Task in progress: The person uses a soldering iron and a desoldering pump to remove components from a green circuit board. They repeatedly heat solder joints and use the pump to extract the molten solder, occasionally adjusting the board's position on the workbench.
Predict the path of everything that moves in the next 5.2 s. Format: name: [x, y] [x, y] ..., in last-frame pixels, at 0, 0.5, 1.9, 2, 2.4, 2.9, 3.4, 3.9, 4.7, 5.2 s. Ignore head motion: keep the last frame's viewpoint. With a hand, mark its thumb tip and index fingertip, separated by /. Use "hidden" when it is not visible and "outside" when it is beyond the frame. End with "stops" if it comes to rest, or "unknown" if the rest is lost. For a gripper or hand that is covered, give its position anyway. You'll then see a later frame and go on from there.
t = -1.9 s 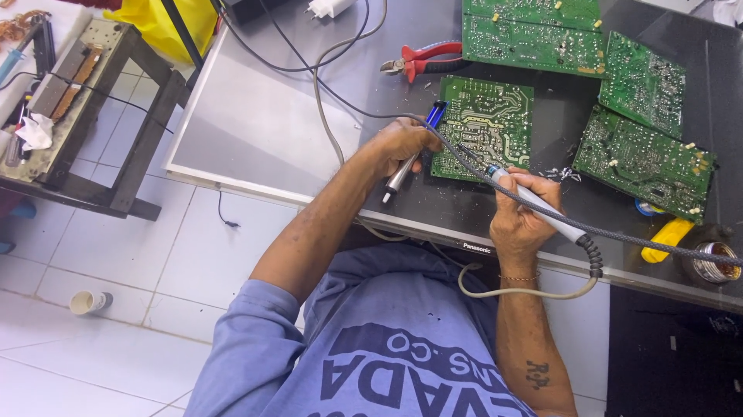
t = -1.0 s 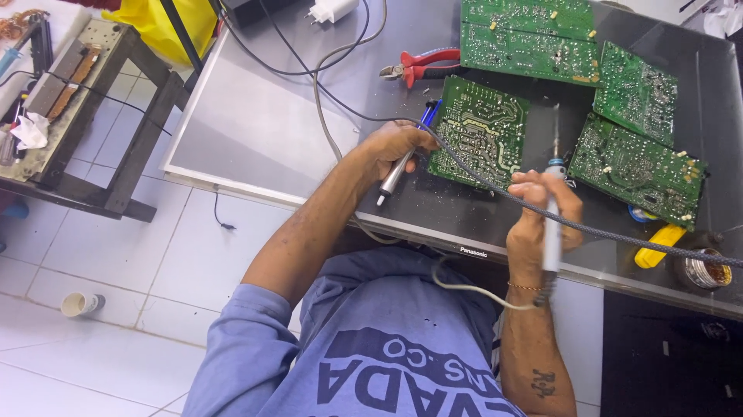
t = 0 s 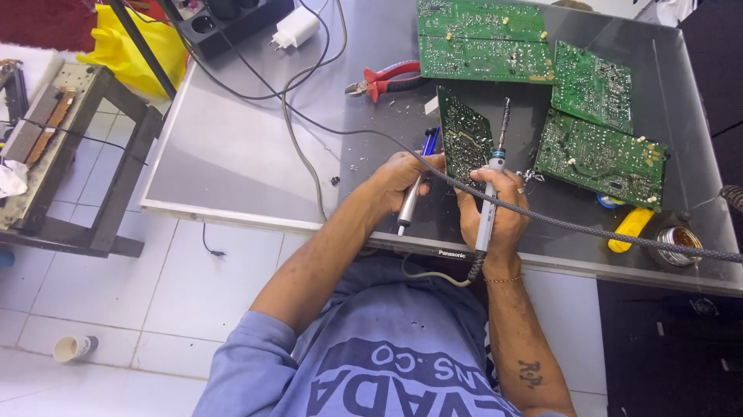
grey soldering iron: [492, 193] [514, 189] [554, 243] [553, 241] [542, 231] [540, 229] [538, 232] [532, 228] [527, 227] [517, 229]
left hand: [446, 161]/[442, 162] [463, 154]/[456, 160] [457, 172]/[452, 172] stops
right hand: [460, 182]/[478, 173] [477, 177]/[502, 172] [535, 223]/[543, 217] [531, 222]/[539, 217] [519, 211]/[525, 210] [517, 211]/[523, 209] [517, 211]/[519, 213] [509, 207]/[515, 208] [504, 205]/[507, 207] [498, 204]/[497, 206]

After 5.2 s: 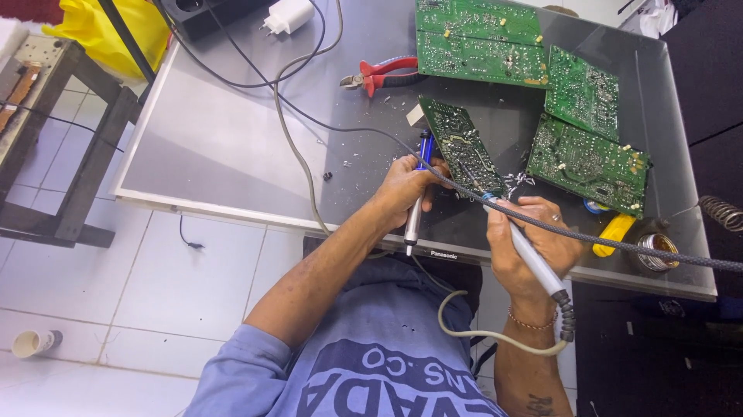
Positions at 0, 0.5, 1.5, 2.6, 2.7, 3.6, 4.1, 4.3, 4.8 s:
grey soldering iron: [515, 234] [537, 232] [537, 188] [521, 159] [520, 158] [511, 174] stops
blue and silver desoldering pump: [418, 191] [417, 188] [389, 180] stops
small green circuit board: [461, 149] [460, 145] [444, 139] stops
left hand: [451, 172]/[446, 169] [447, 167]/[443, 164] [408, 159]/[407, 153] [410, 169]/[407, 160] stops
right hand: [497, 208]/[496, 210] [519, 213]/[522, 209] [515, 180]/[521, 169] [506, 146]/[501, 149] [506, 146]/[501, 149] [488, 159]/[490, 163] [492, 157]/[493, 161] stops

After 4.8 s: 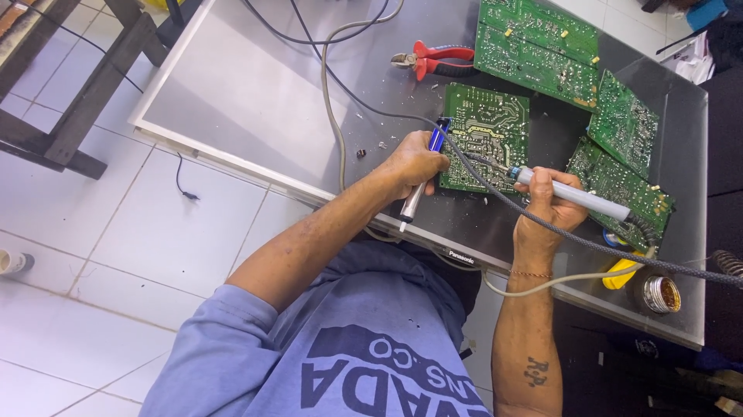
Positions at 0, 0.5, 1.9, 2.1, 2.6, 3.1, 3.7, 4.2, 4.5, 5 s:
blue and silver desoldering pump: [424, 173] [423, 172] [420, 172] [404, 148] [448, 92] [464, 57] [461, 69] [457, 79] stops
left hand: [443, 166]/[443, 156] [442, 166]/[442, 157] [444, 164]/[438, 155] [441, 134]/[427, 130] [490, 47]/[489, 64] [486, 28]/[513, 6] [477, 41]/[472, 23] [483, 67]/[467, 42] [479, 70]/[464, 47] [480, 74]/[465, 51]

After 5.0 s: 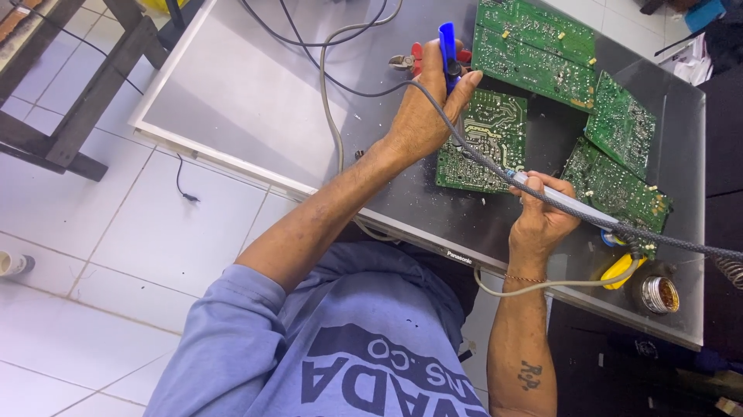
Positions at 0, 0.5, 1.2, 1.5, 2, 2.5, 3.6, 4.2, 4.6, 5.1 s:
grey soldering iron: [546, 193] [565, 196] [563, 196] [546, 193] [546, 193] [544, 195] [543, 195] [552, 195] [545, 191] [546, 193]
blue and silver desoldering pump: [453, 83] [477, 100] [418, 91] [417, 145] [418, 147] [418, 148] [418, 148] [427, 150] stops
left hand: [477, 74]/[461, 51] [505, 102]/[491, 66] [428, 53]/[426, 52] [446, 138]/[425, 119] [442, 147]/[433, 121] [440, 144]/[431, 118] [440, 143]/[432, 120] [446, 129]/[429, 121] [436, 137]/[424, 121] [438, 136]/[426, 121]
right hand: [534, 178]/[533, 176] [562, 184]/[559, 181] [556, 182]/[552, 182] [534, 176]/[531, 175] [532, 177]/[531, 175] [530, 177]/[529, 176] [529, 177]/[528, 177] [549, 177]/[545, 180] [538, 174]/[535, 177] [538, 176]/[536, 176]

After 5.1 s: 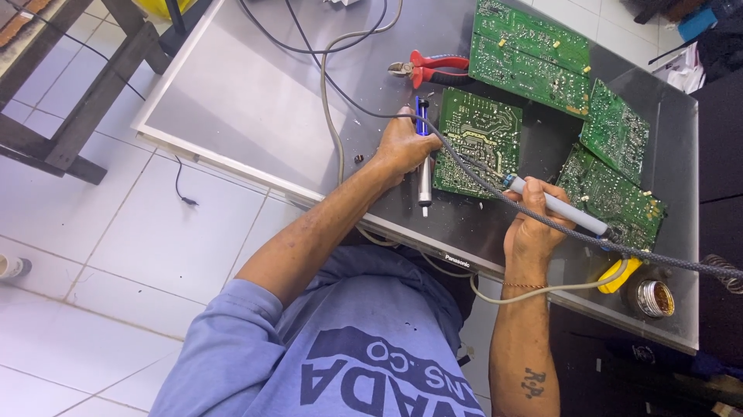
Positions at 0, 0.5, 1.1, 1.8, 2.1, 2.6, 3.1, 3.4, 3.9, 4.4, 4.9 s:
grey soldering iron: [541, 198] [541, 198] [541, 200] [533, 204] [530, 208] stops
right hand: [533, 181]/[531, 181] [533, 181]/[531, 182] [531, 180]/[530, 183] [523, 186]/[524, 185] [512, 191]/[519, 191] [509, 193]/[516, 193] [509, 192]/[516, 194] [510, 192]/[516, 193] [517, 191]/[522, 193] [508, 191]/[514, 193] [509, 191]/[513, 193]

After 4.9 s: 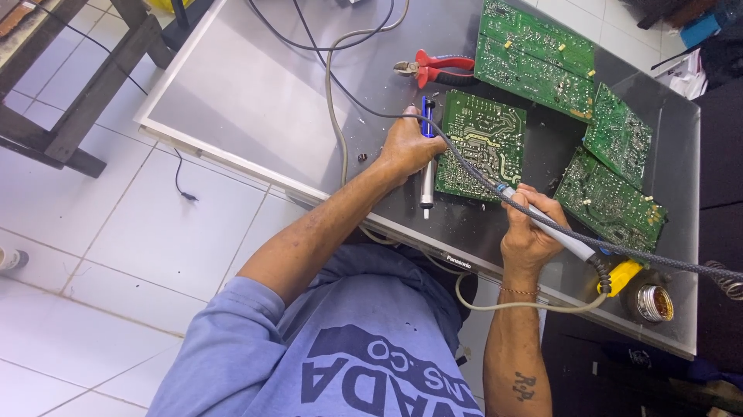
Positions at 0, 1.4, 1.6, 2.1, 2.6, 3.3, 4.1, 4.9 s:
grey soldering iron: [533, 212] [546, 193] [547, 195] [539, 200] [544, 199] [545, 200] [563, 205] [557, 212]
blue and silver desoldering pump: [428, 156] [429, 156] [428, 156] [427, 155] [427, 163] [418, 164] [426, 172] [432, 173]
small green circuit board: [481, 146] [481, 146] [481, 146] [481, 146] [481, 146] [481, 146] [489, 147] [494, 155]
left hand: [442, 147]/[431, 130] [445, 150]/[437, 129] [443, 148]/[436, 128] [442, 146]/[435, 127] [441, 152]/[435, 139] [438, 155]/[442, 136] [448, 163]/[454, 144] [456, 167]/[464, 142]
right hand: [513, 193]/[518, 195] [525, 171]/[529, 176] [526, 173]/[528, 178] [523, 178]/[525, 182] [527, 176]/[529, 180] [528, 178]/[528, 183] [551, 186]/[549, 191] [547, 193]/[544, 197]

